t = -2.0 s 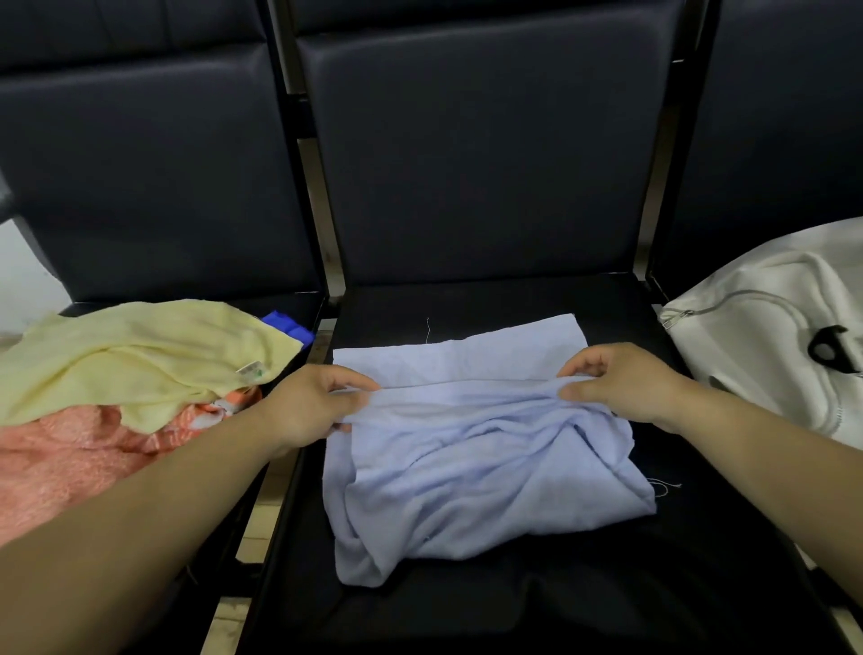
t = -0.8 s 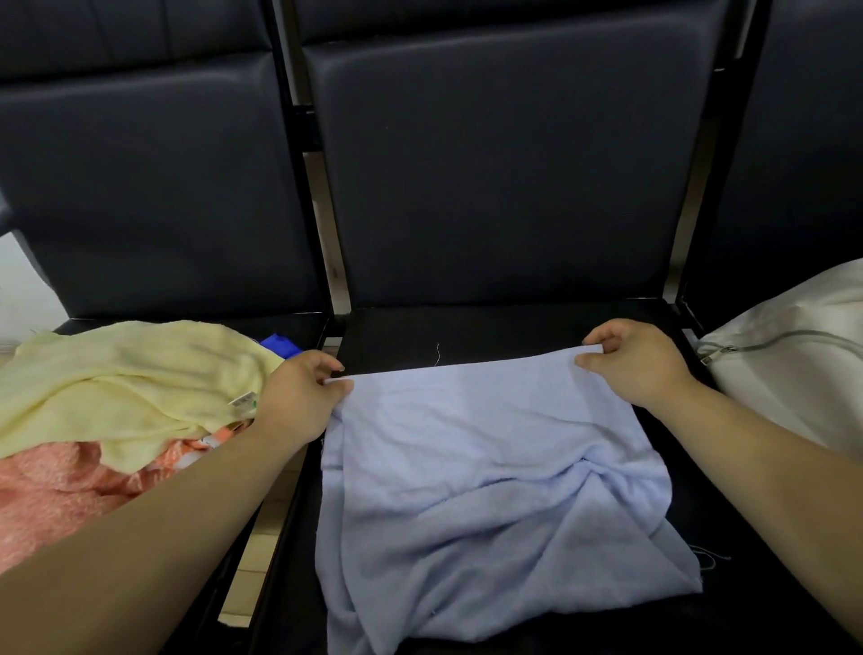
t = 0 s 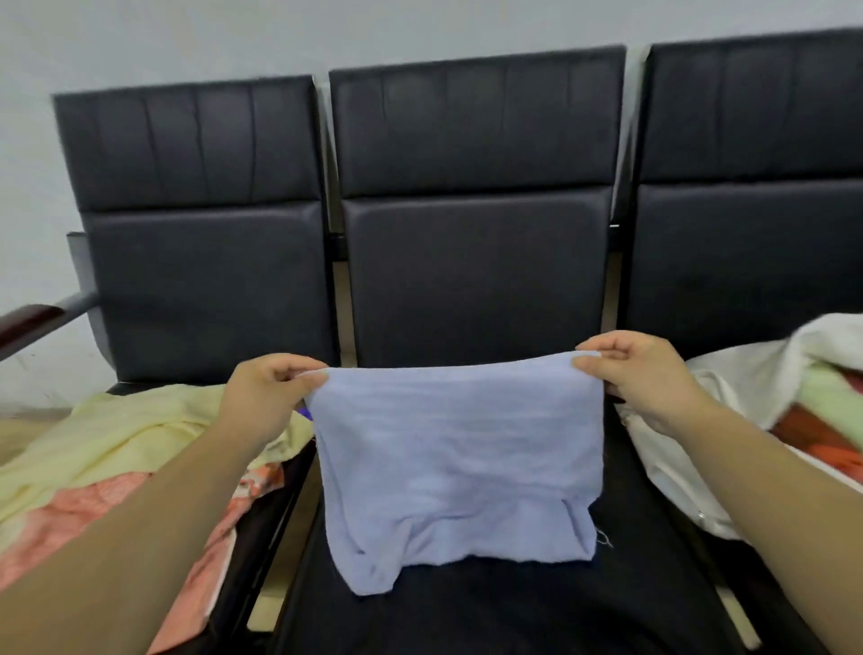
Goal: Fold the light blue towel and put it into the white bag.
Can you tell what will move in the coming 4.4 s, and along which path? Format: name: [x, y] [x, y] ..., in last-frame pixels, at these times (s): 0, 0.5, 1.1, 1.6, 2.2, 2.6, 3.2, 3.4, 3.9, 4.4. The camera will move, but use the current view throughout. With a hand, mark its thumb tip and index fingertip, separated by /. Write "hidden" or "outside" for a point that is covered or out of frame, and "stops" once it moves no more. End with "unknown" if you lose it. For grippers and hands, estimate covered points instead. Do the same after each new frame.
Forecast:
light blue towel: [458, 462] [456, 365] [462, 335] [472, 533] [471, 507] [466, 490] [467, 490] [467, 489] [468, 488] [467, 480]
left hand: [322, 376]/[329, 371] [223, 216]/[231, 202] [277, 260]/[284, 248] [324, 601]/[331, 595] [345, 508]/[355, 501] [359, 460]/[368, 449] [371, 463]/[372, 445] [371, 462]/[372, 444] [365, 470]/[371, 449] [357, 440]/[362, 423]
right hand: [574, 361]/[576, 351] [697, 185]/[700, 170] [651, 231]/[652, 221] [620, 583]/[623, 572] [588, 508]/[591, 497] [569, 453]/[577, 442] [556, 434]/[564, 411] [564, 425]/[574, 400] [566, 480]/[555, 459] [566, 433]/[565, 420]

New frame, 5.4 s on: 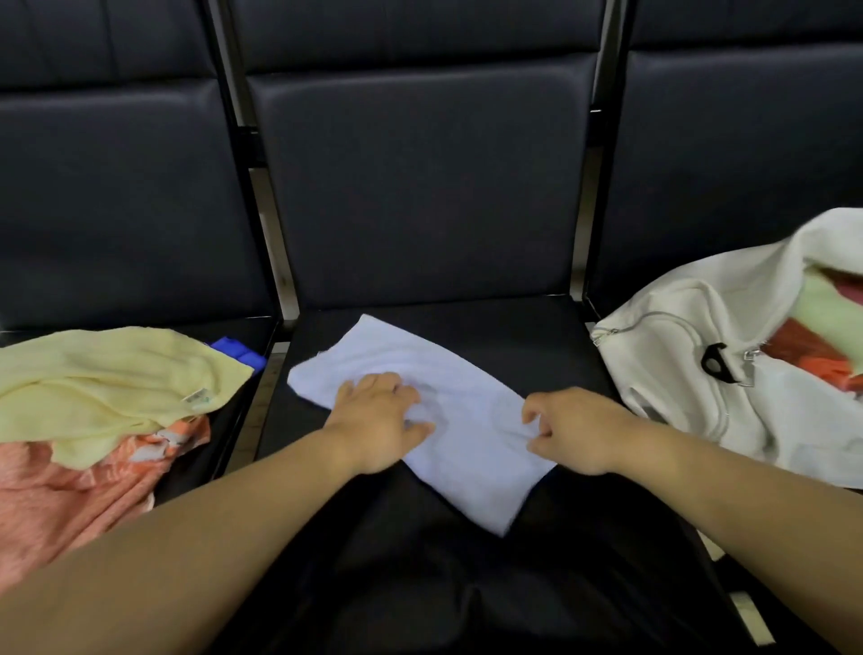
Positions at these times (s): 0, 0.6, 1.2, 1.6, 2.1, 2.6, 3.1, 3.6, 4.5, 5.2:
light blue towel: [438, 412] [452, 433] [463, 491] [446, 463] [444, 460] [430, 490] [445, 505] [439, 494] [438, 494] [522, 445]
left hand: [428, 422]/[418, 396] [427, 563]/[442, 527] [377, 468]/[397, 453] [375, 396]/[384, 392] [403, 458]/[413, 430] [377, 544]/[403, 534] [372, 480]/[385, 470] [375, 456]/[383, 460] [398, 494]/[409, 454] [496, 438]/[496, 395]
right hand: [531, 443]/[526, 426] [515, 557]/[502, 525] [517, 458]/[517, 440] [468, 382]/[468, 373] [481, 461]/[474, 440] [487, 542]/[469, 528] [485, 474]/[476, 464] [466, 456]/[462, 452] [451, 512]/[462, 500] [527, 464]/[508, 409]

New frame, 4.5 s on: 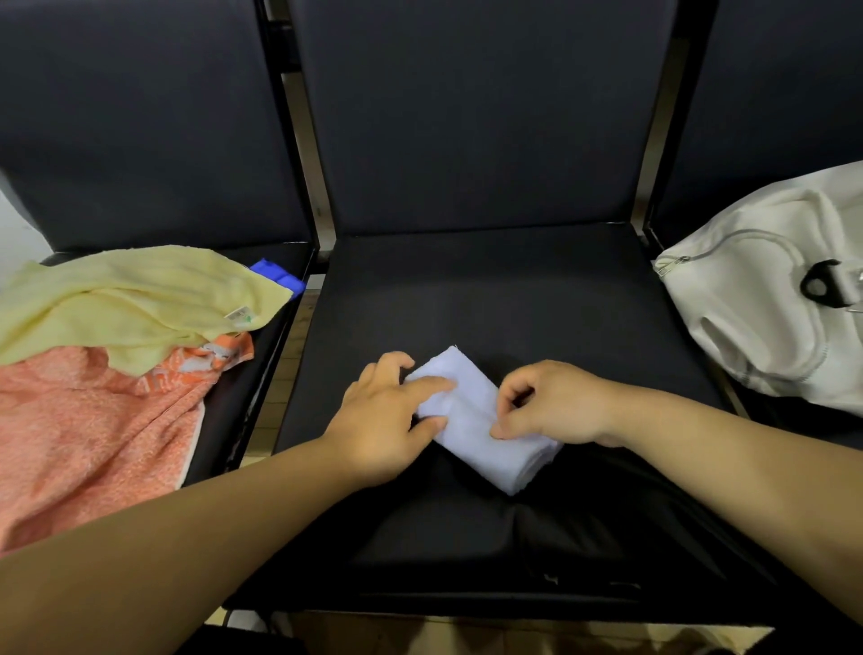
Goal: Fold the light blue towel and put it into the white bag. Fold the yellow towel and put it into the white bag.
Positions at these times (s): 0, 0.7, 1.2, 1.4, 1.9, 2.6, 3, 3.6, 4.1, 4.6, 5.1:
light blue towel: [479, 420] [583, 370] outside outside outside outside outside outside outside stops
yellow towel: [138, 304] [138, 304] [138, 304] [138, 304] [138, 304] [138, 304] [138, 304] [138, 304] [138, 304] [138, 304] [90, 310]
white zippered bag: [779, 290] [779, 290] [779, 290] [779, 290] outside outside outside outside outside stops
left hand: [440, 416]/[451, 378] [550, 358]/[553, 314] outside outside outside outside outside outside outside [344, 331]/[332, 270] [41, 329]/[14, 290]
right hand: [495, 434]/[506, 424] [585, 384]/[567, 326] outside outside outside outside outside outside outside [485, 297]/[492, 235] [158, 324]/[171, 280]

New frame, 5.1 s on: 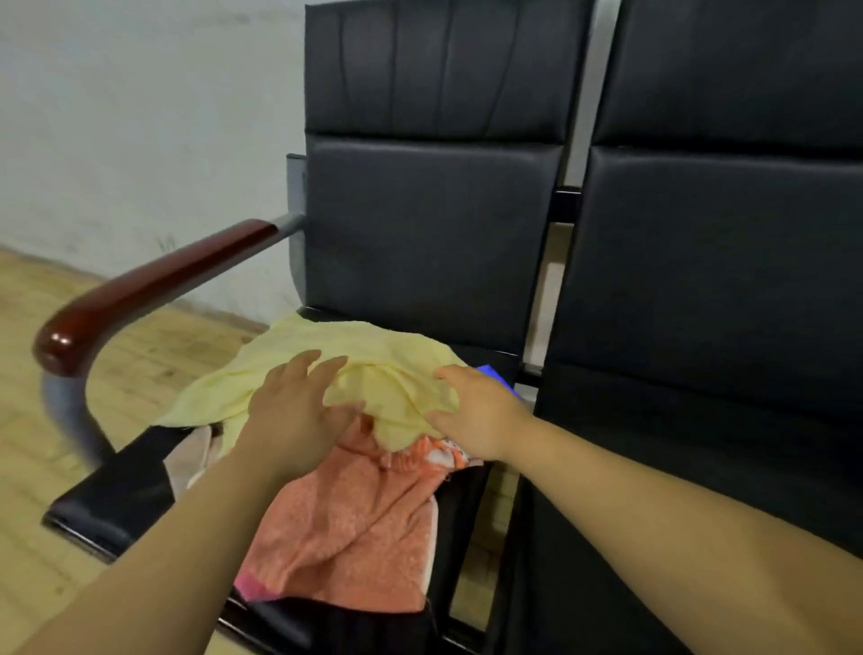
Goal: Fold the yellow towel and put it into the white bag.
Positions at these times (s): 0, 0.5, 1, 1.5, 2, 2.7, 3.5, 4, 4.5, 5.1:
yellow towel: [344, 371] [366, 360] [713, 330] [704, 563] [793, 610] outside outside outside outside outside
left hand: [359, 398]/[340, 357] [325, 342]/[326, 316] [584, 231]/[590, 205] [795, 587]/[798, 583] outside [829, 653]/outside outside [832, 642]/outside outside outside
right hand: [428, 414]/[437, 374] [444, 362]/[441, 335] [808, 305]/[807, 260] outside outside outside outside outside outside outside

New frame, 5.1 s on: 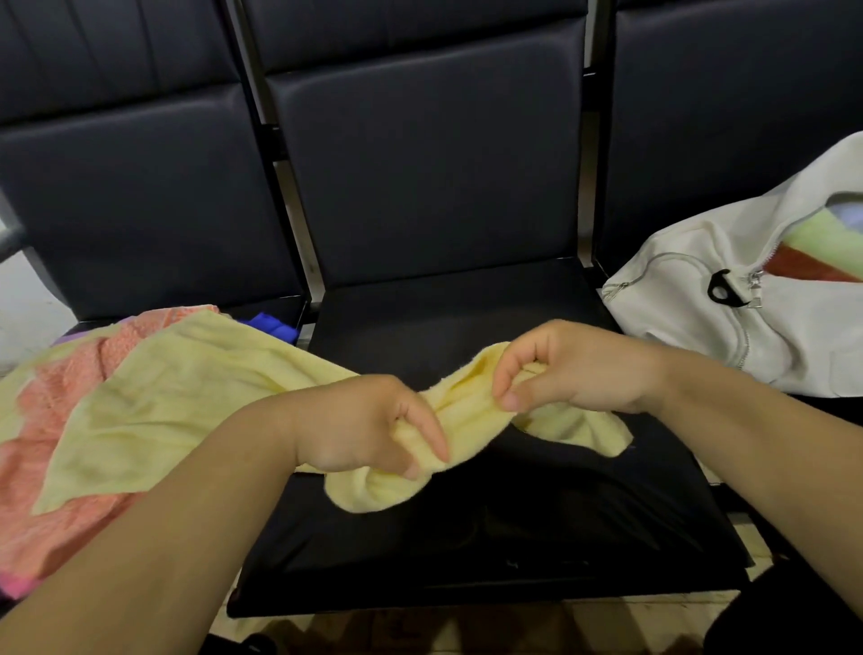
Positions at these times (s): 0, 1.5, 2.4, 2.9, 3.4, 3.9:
yellow towel: [276, 392] [334, 424] [292, 433] [299, 425] [359, 267] [399, 238]
left hand: [428, 469]/[454, 457] [401, 414]/[431, 408] [341, 383]/[370, 381] [356, 408]/[379, 399] [314, 110]/[337, 100] outside
right hand: [497, 407]/[492, 401] [467, 348]/[462, 334] [408, 375]/[409, 356] [444, 332]/[432, 330] [465, 186]/[450, 154] unknown

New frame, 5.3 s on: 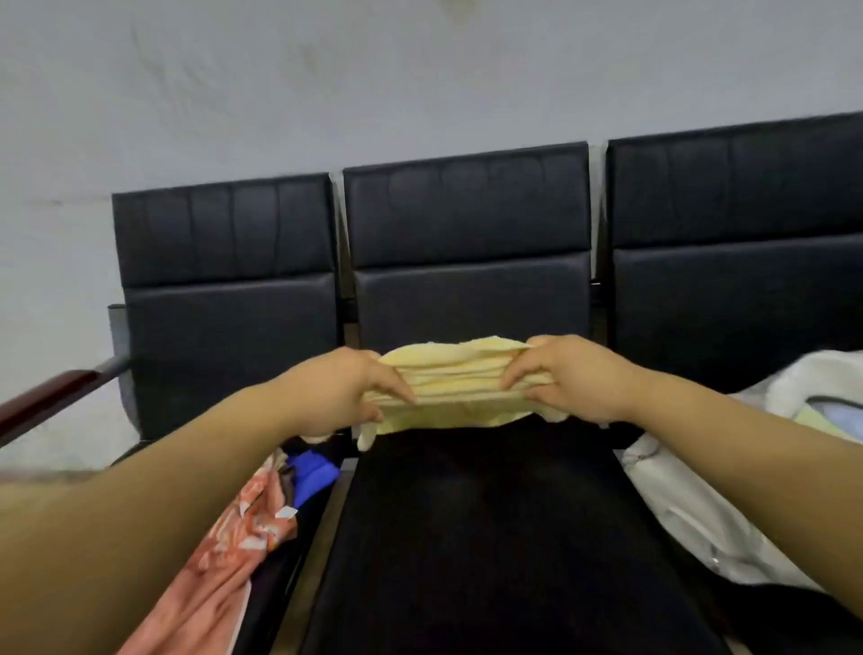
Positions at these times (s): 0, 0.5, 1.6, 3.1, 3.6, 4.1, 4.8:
yellow towel: [456, 388] [472, 566] [470, 643] [473, 613] [473, 613] [474, 616] [461, 543]
left hand: [381, 421]/[416, 401] [424, 580]/[440, 563] [390, 532]/[401, 532] [386, 487]/[382, 471] [384, 488]/[383, 485] [375, 494]/[376, 494] [338, 423]/[344, 422]
right hand: [526, 398]/[500, 392] [533, 580]/[513, 565] [545, 583]/[538, 556] [572, 514]/[554, 494] [568, 508]/[560, 496] [562, 512]/[554, 501] [573, 417]/[576, 409]

